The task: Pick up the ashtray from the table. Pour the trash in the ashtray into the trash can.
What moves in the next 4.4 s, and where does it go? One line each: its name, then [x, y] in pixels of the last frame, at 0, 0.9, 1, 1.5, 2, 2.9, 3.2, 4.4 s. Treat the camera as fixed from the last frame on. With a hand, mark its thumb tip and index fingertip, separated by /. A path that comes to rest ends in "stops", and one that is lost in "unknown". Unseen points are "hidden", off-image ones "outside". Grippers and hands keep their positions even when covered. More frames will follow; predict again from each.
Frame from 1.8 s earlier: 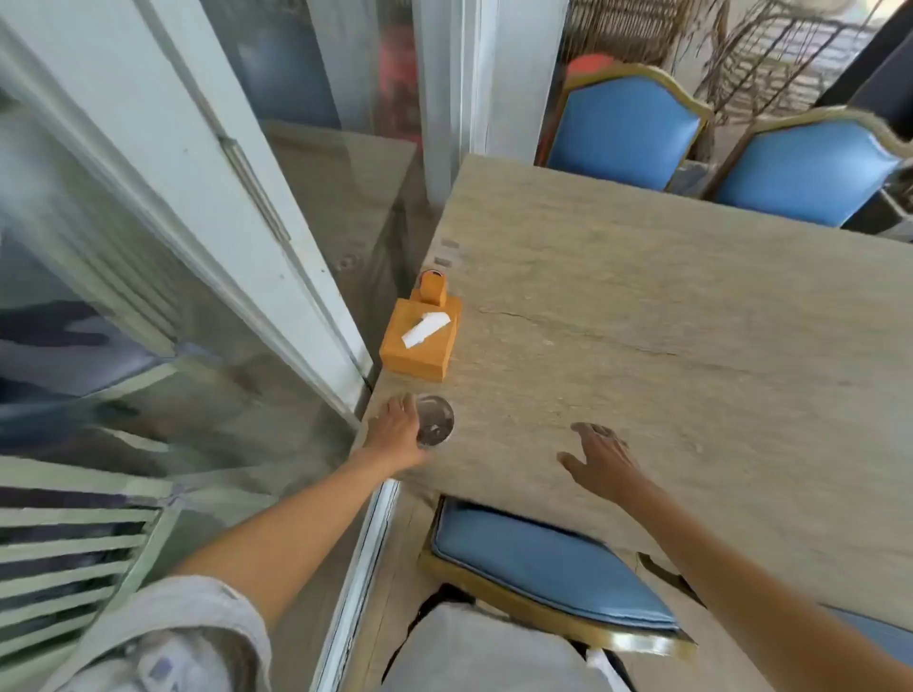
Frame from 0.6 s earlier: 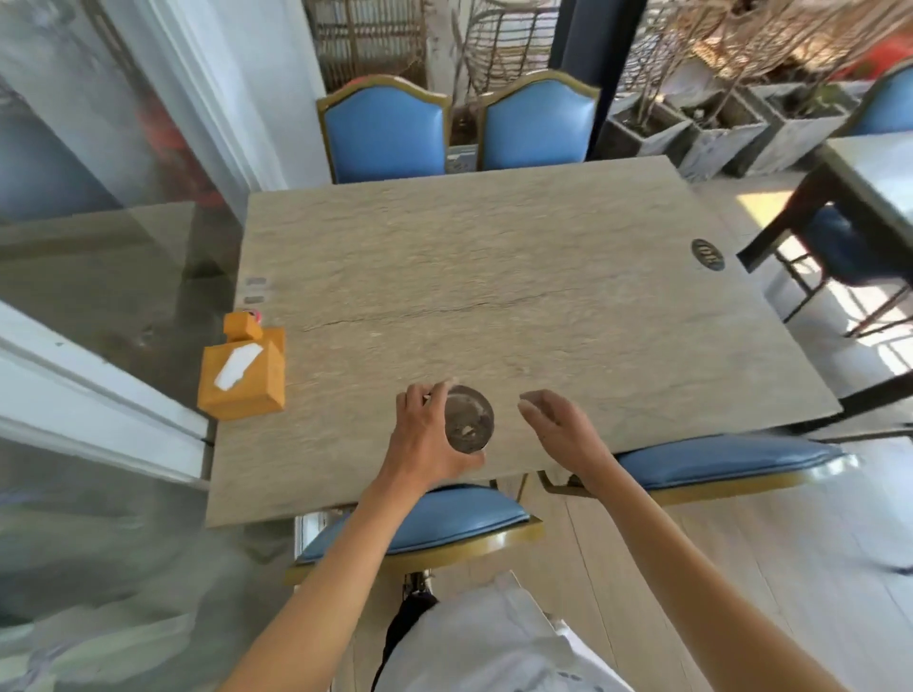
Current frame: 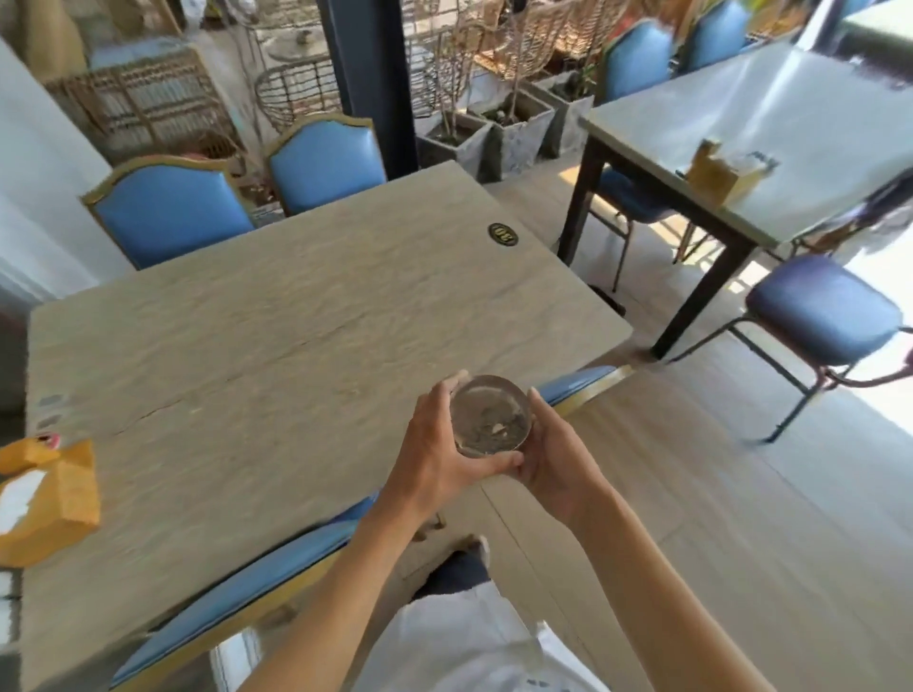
round metal ashtray: [489, 417] [719, 303] [732, 301] [787, 274] [716, 237] [612, 264] [608, 281] [590, 306]
left hand: [522, 460]/[466, 374] [659, 329]/[648, 299] [669, 327]/[655, 302] [704, 293]/[686, 288] [633, 267]/[608, 266] [570, 315]/[550, 325] [562, 328]/[550, 330] [562, 333]/[548, 335]
right hand: [528, 393]/[486, 405] [747, 282]/[691, 288] [759, 279]/[702, 289] [808, 248]/[755, 271] [727, 215]/[695, 242] [611, 253]/[601, 267] [604, 266]/[598, 286] [580, 296]/[580, 306]

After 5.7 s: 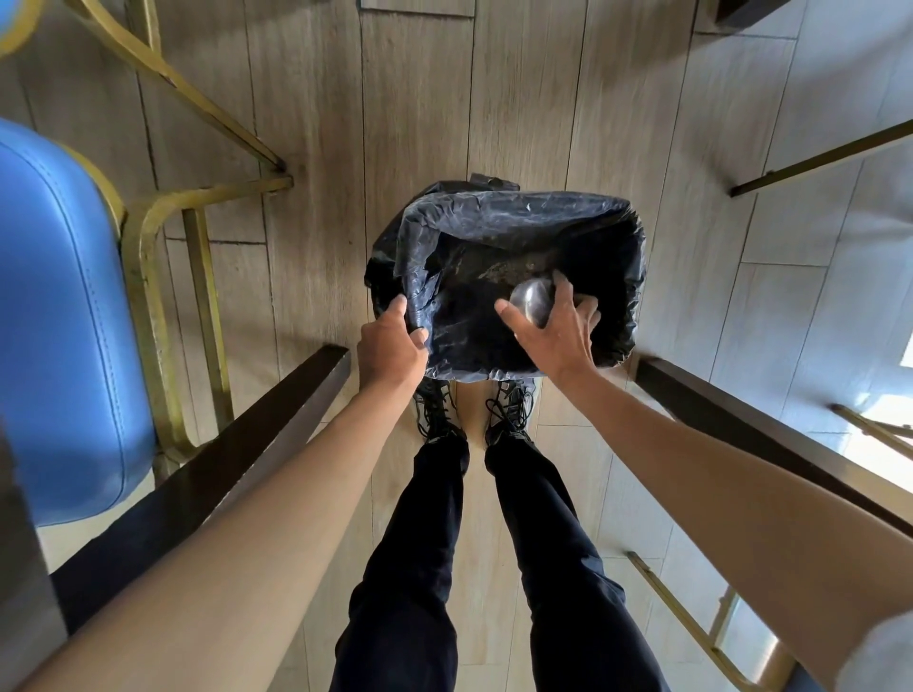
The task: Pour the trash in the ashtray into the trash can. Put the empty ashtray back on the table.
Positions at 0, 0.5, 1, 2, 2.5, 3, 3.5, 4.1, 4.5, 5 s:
round metal ashtray: [534, 301] [535, 300] [538, 315] [667, 438] hidden hidden hidden hidden hidden hidden
left hand: [421, 330]/[397, 295] [424, 331]/[402, 298] [422, 327]/[403, 297] [524, 454]/[498, 424] outside unknown
right hand: [498, 306]/[554, 277] [500, 316]/[548, 280] [504, 333]/[551, 292] [735, 405]/[659, 389] unknown

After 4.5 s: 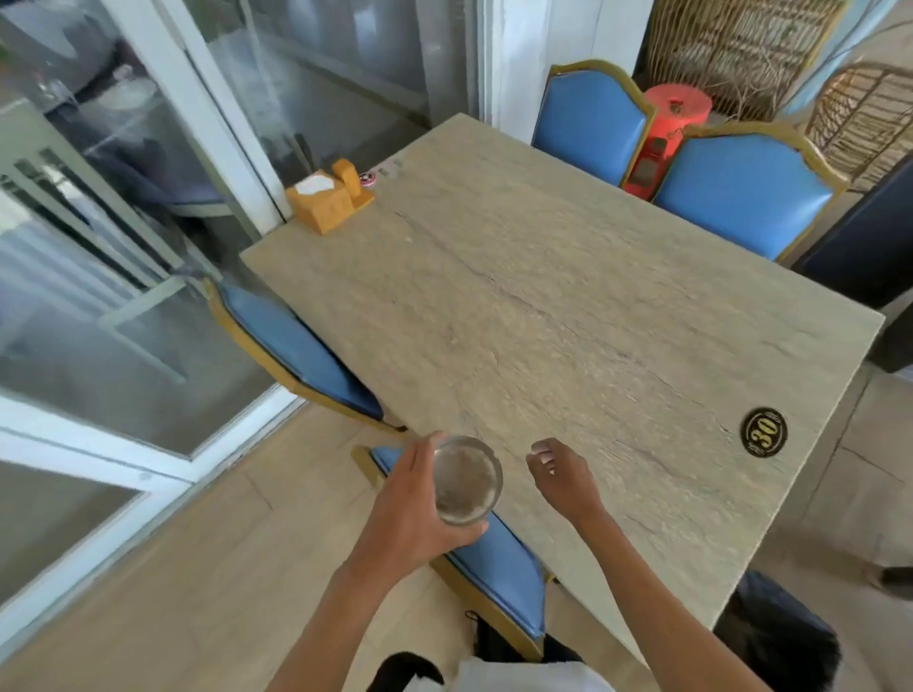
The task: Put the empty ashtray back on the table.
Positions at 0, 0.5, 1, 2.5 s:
round metal ashtray: [464, 479] [460, 393] [466, 329] [516, 272]
left hand: [492, 529]/[452, 430] [474, 428]/[457, 363] [468, 354]/[466, 307] [515, 292]/[501, 261]
right hand: [532, 459]/[532, 455] [515, 408]/[543, 391] [530, 361]/[560, 346] [536, 351]/[564, 346]

